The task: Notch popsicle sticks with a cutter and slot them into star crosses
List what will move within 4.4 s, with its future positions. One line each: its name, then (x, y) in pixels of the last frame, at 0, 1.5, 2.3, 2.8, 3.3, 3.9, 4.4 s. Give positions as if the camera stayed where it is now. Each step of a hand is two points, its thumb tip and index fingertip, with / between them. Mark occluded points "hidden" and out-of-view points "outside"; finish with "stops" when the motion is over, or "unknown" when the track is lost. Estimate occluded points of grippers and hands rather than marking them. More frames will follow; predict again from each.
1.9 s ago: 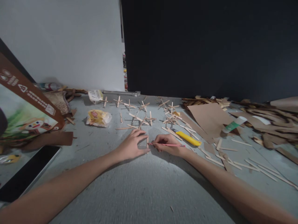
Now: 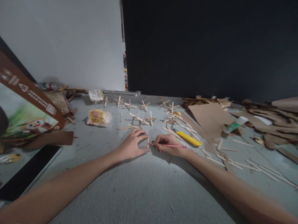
red pencil: (169, 146) (168, 146) (170, 141) (159, 152) stops
yellow and black utility knife: (189, 139) (189, 139) (189, 139) (189, 139) (185, 138) (191, 136) (165, 156)
left hand: (150, 150)/(151, 138) (150, 150)/(151, 138) (148, 153)/(151, 138) (145, 152)/(150, 139) (145, 152)/(149, 140) (148, 151)/(147, 135) (156, 149)/(147, 131)
right hand: (154, 146)/(157, 149) (154, 147)/(157, 149) (157, 135)/(158, 139) (160, 144)/(151, 140) (188, 143)/(187, 139) (187, 141)/(187, 138) (167, 161)/(161, 146)

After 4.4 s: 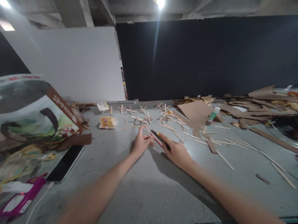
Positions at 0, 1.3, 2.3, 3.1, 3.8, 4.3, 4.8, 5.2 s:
yellow and black utility knife: (161, 140) (168, 135) (163, 145) (154, 142) (155, 144) (159, 139) (158, 141) (161, 143)
wooden popsicle stick: (149, 134) (151, 142) (152, 145) (152, 146) (152, 147) (148, 133) (149, 134) (151, 135)
left hand: (155, 137)/(147, 127) (152, 149)/(153, 142) (153, 157)/(157, 149) (152, 157)/(157, 149) (150, 157)/(156, 150) (143, 138)/(141, 131) (155, 137)/(151, 134) (156, 140)/(154, 137)
right hand: (163, 144)/(159, 135) (170, 137)/(164, 130) (163, 145)/(158, 142) (161, 142)/(158, 142) (162, 146)/(156, 142) (160, 140)/(155, 134) (161, 145)/(154, 136) (163, 145)/(156, 141)

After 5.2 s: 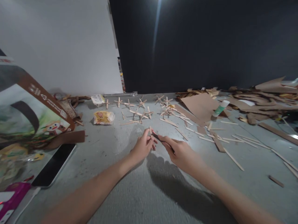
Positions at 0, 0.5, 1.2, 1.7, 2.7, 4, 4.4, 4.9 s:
yellow and black utility knife: (162, 142) (158, 137) (152, 137) (152, 137) (156, 136) (154, 143) (151, 140) (150, 139)
left hand: (157, 138)/(154, 134) (156, 137)/(151, 134) (155, 136)/(148, 134) (155, 137)/(148, 134) (156, 138)/(150, 134) (155, 140)/(151, 134) (154, 139)/(148, 134) (154, 139)/(148, 134)
right hand: (165, 144)/(157, 139) (162, 140)/(154, 137) (159, 146)/(151, 136) (159, 145)/(151, 138) (159, 141)/(152, 138) (158, 147)/(151, 139) (156, 145)/(151, 140) (155, 147)/(150, 142)

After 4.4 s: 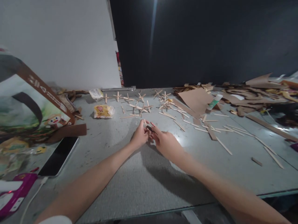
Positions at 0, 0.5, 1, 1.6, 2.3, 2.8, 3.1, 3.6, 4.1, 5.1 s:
yellow and black utility knife: (151, 131) (150, 130) (150, 130) (157, 133) (152, 131) (153, 132) (165, 122) (165, 122) (162, 124) (162, 127)
wooden popsicle stick: (147, 123) (147, 123) (146, 123) (147, 123) (148, 125) (149, 126) (146, 126) (153, 131) (150, 128) (151, 123)
left hand: (154, 130)/(149, 126) (154, 130)/(148, 126) (153, 131)/(149, 124) (153, 129)/(153, 122) (152, 130)/(152, 119) (154, 128)/(152, 120) (150, 123)/(142, 112) (160, 133)/(156, 135) (157, 130)/(153, 132) (153, 125)/(153, 127)
right hand: (156, 135)/(151, 132) (155, 137)/(150, 133) (156, 137)/(150, 131) (159, 137)/(153, 131) (160, 140)/(152, 128) (165, 150)/(155, 131) (168, 131)/(164, 120) (159, 126)/(165, 132) (156, 125)/(162, 134) (155, 126)/(161, 134)

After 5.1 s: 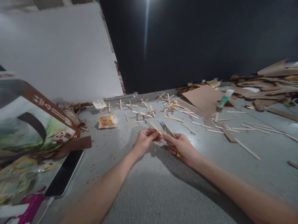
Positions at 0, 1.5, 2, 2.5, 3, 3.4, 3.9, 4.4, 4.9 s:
yellow and black utility knife: (169, 133) (169, 132) (171, 128) (169, 130) (167, 135) (169, 135) (173, 143) stops
wooden popsicle stick: (156, 129) (157, 130) (160, 132) (158, 132) (158, 140) (160, 142) stops
left hand: (159, 132)/(159, 134) (161, 133)/(160, 135) (159, 131)/(157, 132) (158, 132)/(161, 133) (150, 139)/(155, 137) (150, 138)/(154, 135) (157, 138)/(154, 132) stops
right hand: (162, 133)/(170, 141) (162, 132)/(170, 142) (164, 131)/(173, 141) (162, 133)/(168, 142) (161, 138)/(175, 147) (165, 137)/(171, 143) (174, 143)/(168, 143) stops

